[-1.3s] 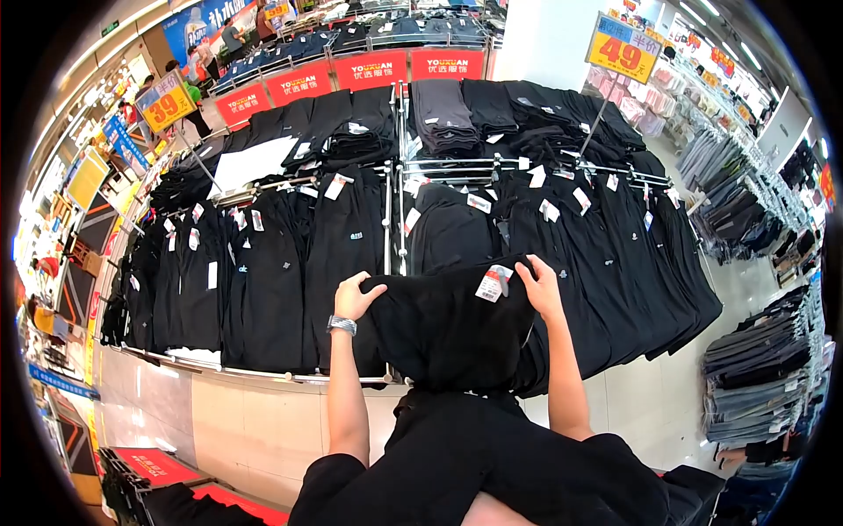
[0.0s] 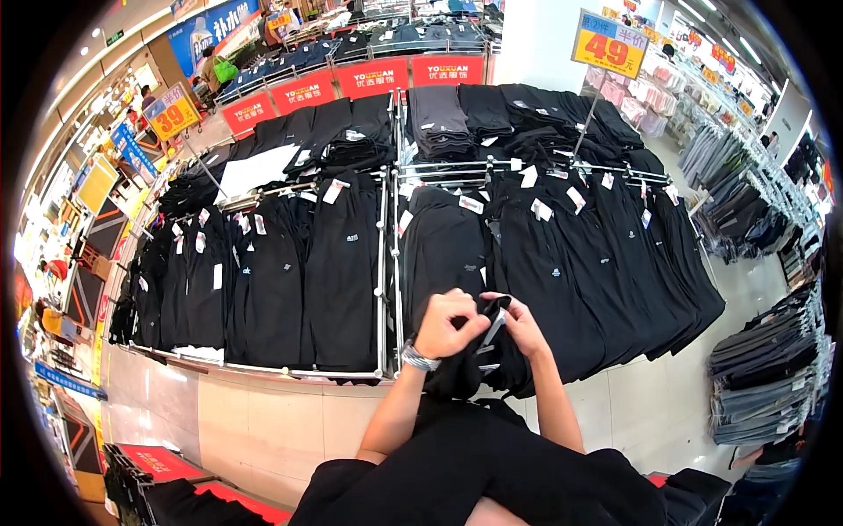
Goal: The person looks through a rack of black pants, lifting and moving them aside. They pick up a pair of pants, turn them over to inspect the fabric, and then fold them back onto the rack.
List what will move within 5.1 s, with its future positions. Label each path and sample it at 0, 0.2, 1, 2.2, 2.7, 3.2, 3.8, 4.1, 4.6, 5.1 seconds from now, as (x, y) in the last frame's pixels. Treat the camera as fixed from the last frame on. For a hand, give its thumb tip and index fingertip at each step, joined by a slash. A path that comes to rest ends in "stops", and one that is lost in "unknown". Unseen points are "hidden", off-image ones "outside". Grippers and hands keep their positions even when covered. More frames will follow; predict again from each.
black pants with tags: (474, 358) (489, 373) (496, 419) (517, 401) (517, 395) (540, 408) (468, 371) (455, 356) (452, 273) (444, 269)
left hand: (489, 319)/(469, 323) (528, 368)/(505, 368) (513, 415)/(487, 418) (501, 382)/(489, 367) (512, 382)/(491, 363) (534, 408)/(526, 387) (454, 316)/(436, 303) (430, 305)/(416, 297) (443, 186)/(439, 162) (435, 324)/(415, 302)
right hand: (496, 310)/(488, 296) (502, 330)/(491, 312) (511, 381)/(506, 380) (530, 372)/(531, 365) (535, 351)/(534, 348) (517, 347)/(488, 355) (462, 357)/(450, 341) (460, 347)/(447, 338) (494, 271)/(483, 282) (476, 314)/(487, 314)

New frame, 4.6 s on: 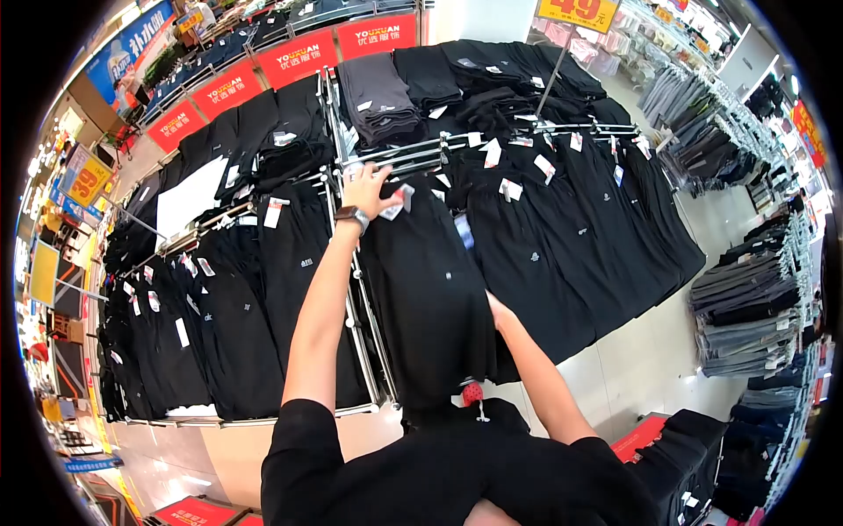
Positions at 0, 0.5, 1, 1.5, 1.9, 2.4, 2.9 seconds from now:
black pants with tags: (428, 296) (415, 281) stops
left hand: (399, 198)/(389, 168) (419, 348)/(393, 329) (410, 348)/(400, 348) (399, 346)/(401, 349) (413, 344)/(406, 346) (404, 354)/(396, 353) (412, 373)/(393, 365)
right hand: (472, 280)/(461, 290) (458, 322)/(470, 317) (468, 322)/(476, 317) (470, 325)/(471, 320) (471, 326)/(471, 321) (474, 329)/(473, 325) (473, 329)/(478, 322)

